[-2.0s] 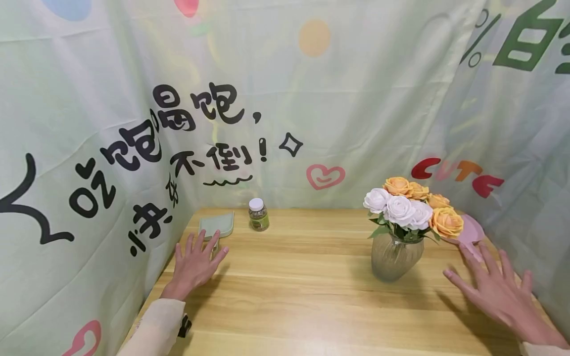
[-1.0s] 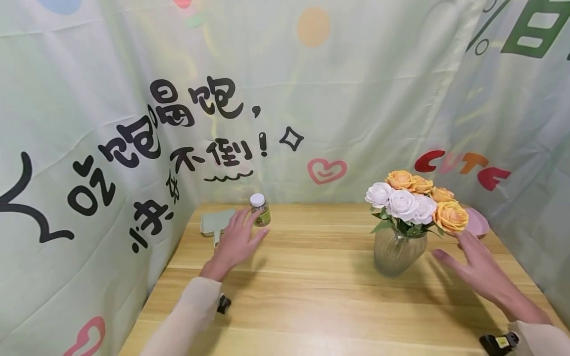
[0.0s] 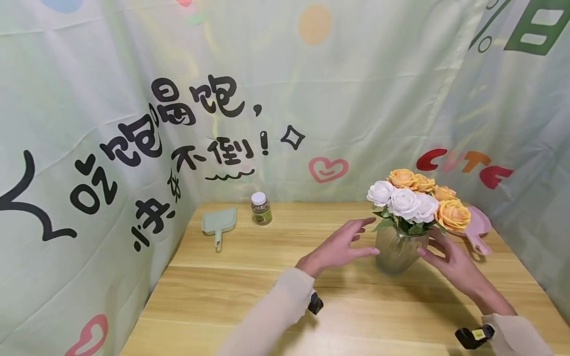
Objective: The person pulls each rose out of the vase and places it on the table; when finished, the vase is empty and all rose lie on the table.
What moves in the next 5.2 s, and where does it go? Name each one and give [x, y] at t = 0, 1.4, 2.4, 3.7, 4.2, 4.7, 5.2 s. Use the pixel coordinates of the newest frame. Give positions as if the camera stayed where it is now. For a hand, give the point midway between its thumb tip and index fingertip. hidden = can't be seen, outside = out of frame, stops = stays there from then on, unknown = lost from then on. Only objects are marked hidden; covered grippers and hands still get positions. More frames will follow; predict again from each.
ribbed glass vase: [398, 250] [342, 250] stops
white rose: [381, 194] [314, 200] [312, 195] [179, 149] [180, 206] [192, 243] [194, 248]
white rose: [404, 203] [333, 206] [327, 207] stops
white rose: [427, 208] [353, 208] stops
orange rose: [403, 179] [332, 182] stops
orange rose: [444, 194] [370, 191] stops
orange rose: [424, 183] [351, 184] stops
large orange rose: [453, 215] [377, 211] stops
left hand: [383, 235] [333, 236] [325, 220] [208, 169] [193, 224] [200, 259] [199, 264]
right hand: [427, 236] [364, 236] [361, 231] stops

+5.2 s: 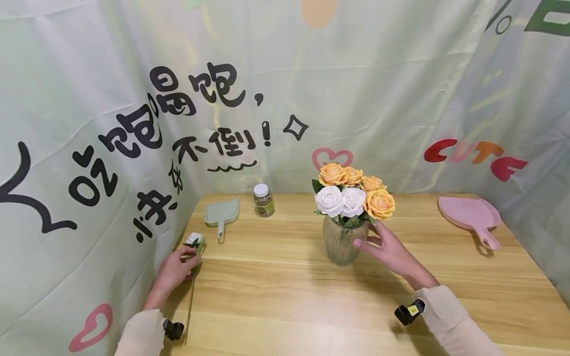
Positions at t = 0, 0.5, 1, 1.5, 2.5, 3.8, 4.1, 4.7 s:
white rose: [330, 201] [330, 201] [330, 201] [330, 201] [304, 158] [230, 154] [234, 195] [246, 232]
orange rose: [331, 175] [331, 175] [331, 175] [331, 175] [314, 137] [322, 178] stops
left hand: [201, 256] [196, 233] [271, 214] [332, 221] [321, 181] [242, 180] [242, 216] [249, 249]

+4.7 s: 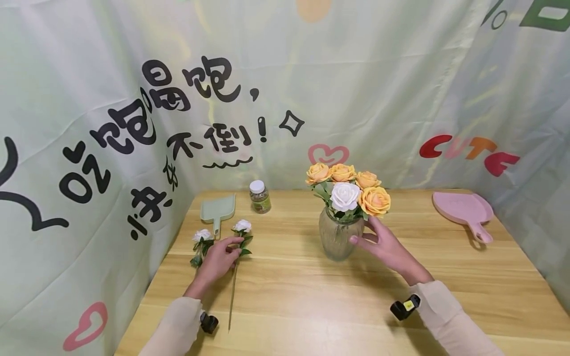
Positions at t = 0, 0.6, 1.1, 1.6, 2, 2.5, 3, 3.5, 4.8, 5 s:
orange rose: [319, 174] [319, 174] [319, 174] [319, 174] [319, 174] [326, 167] [305, 145] [254, 113] [272, 222] [272, 223]
left hand: [246, 246] [240, 244] [232, 231] [279, 211] [327, 208] [337, 201] [321, 176] [282, 151] [280, 243] [280, 243]

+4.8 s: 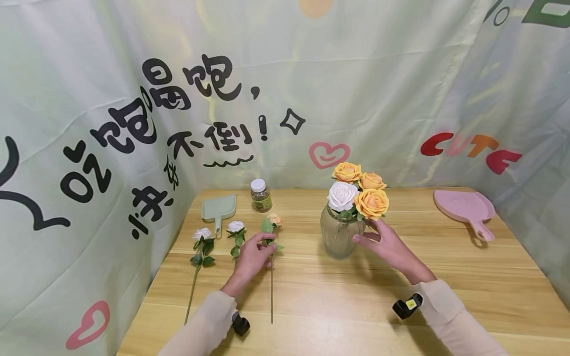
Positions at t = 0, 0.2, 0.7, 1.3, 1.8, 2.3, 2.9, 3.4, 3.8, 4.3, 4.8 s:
white rose: [342, 196] [342, 196] [342, 196] [342, 196] [342, 196] [342, 196] [345, 192] [334, 173] [328, 165] [333, 176] [325, 168]
large orange rose: [372, 204] [372, 204] [372, 204] [372, 204] [372, 204] [372, 204] [372, 204] [355, 191] [363, 177] [336, 199] [336, 199]
left hand: [281, 242] [281, 242] [276, 240] [277, 218] [329, 220] [350, 218] [352, 211] [340, 188] stops

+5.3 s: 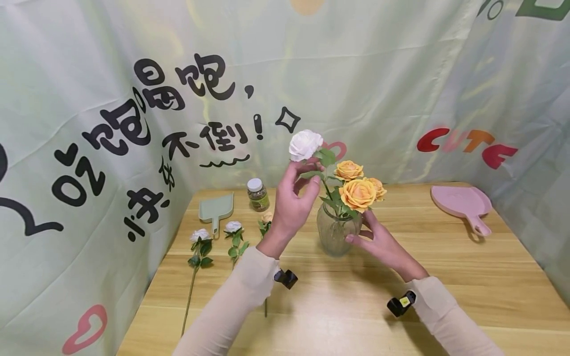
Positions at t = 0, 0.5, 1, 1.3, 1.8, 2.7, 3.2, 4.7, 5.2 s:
white rose: [305, 145] [242, 115] [256, 156] [282, 193] [298, 218] [294, 219] stops
orange rose: [377, 189] [377, 189] [377, 189] [377, 189] [377, 189] [377, 189] [377, 189] [357, 189] [348, 186]
left hand: [322, 169] [275, 137] [276, 176] [297, 211] [309, 235] [309, 223] [334, 216] stops

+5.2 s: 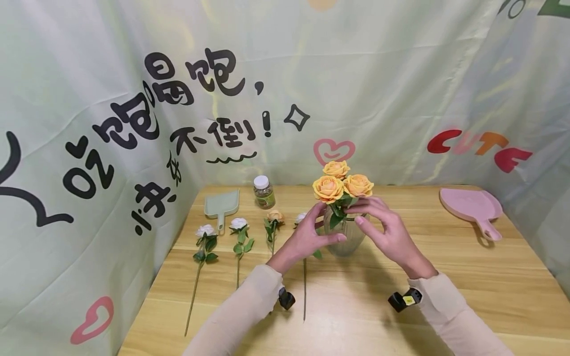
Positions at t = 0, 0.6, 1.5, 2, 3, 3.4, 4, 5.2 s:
orange rose: [358, 186] [398, 155] [544, 94] [440, 177] [385, 219] stops
orange rose: [337, 170] [337, 170] [337, 170] [337, 170] [337, 170] [337, 170] [337, 170] [364, 146]
right hand: [358, 215] [384, 191] [492, 142] [442, 207] [393, 240] [399, 225] [376, 201] [364, 175]

